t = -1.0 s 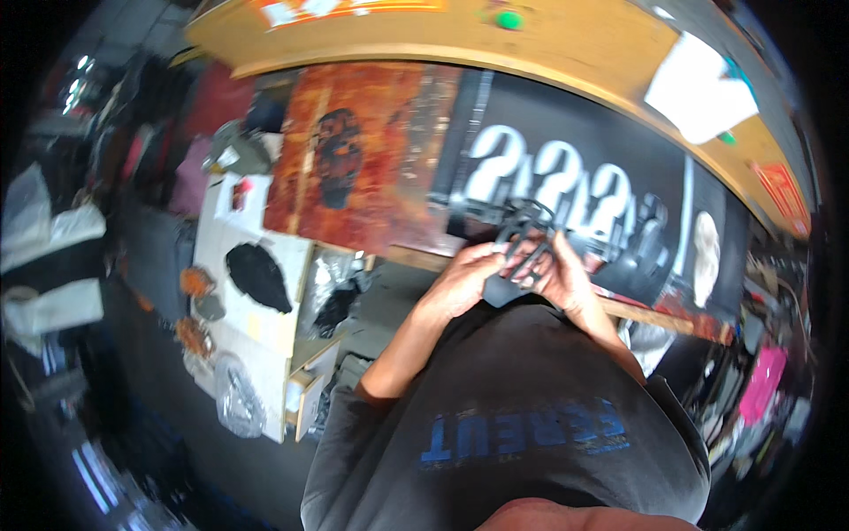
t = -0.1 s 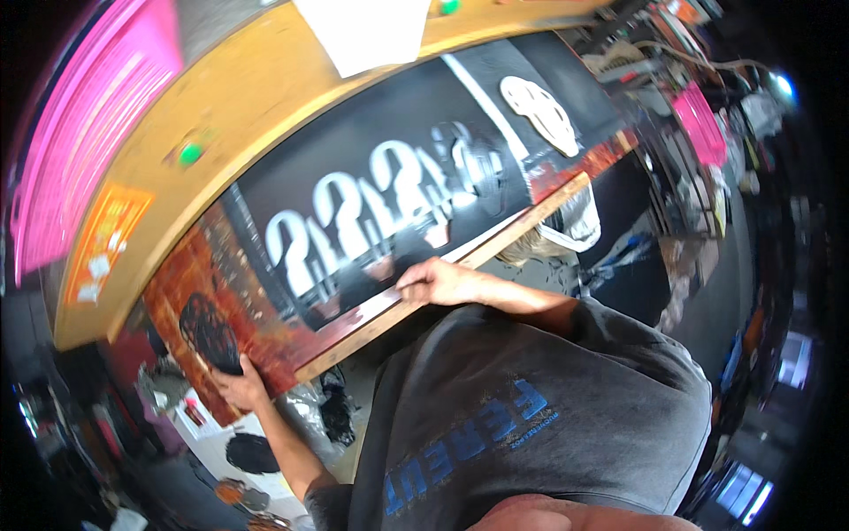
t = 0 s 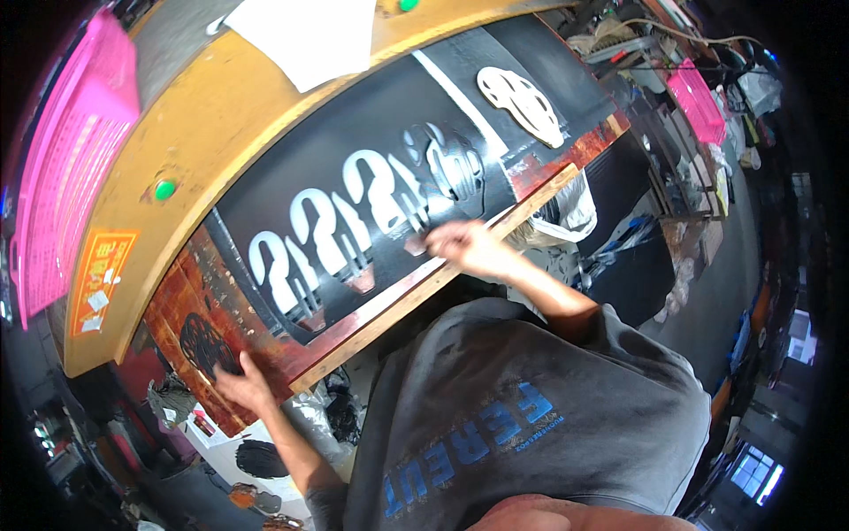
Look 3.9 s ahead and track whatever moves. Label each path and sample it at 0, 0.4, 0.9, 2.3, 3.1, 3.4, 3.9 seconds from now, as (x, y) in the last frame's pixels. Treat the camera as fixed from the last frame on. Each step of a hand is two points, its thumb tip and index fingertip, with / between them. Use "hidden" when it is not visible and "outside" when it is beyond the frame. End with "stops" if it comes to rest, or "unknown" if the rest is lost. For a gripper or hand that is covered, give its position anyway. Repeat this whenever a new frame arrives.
black slotted cut-out shoe piece: (446, 169) (446, 169) (445, 172) (445, 172) (448, 192) (418, 196) (420, 181)
left hand: (243, 348)/(220, 357) (447, 231)/(444, 232) (452, 204)/(456, 207) (473, 208)/(474, 203) (465, 214)/(466, 210) (463, 218)/(465, 209) (462, 207)/(459, 186)
right hand: (438, 249)/(430, 244) (472, 202)/(467, 200) (483, 200)/(486, 199) (449, 156)/(427, 142) (468, 145)/(447, 137) (461, 152)/(440, 126) (470, 155)/(448, 142)

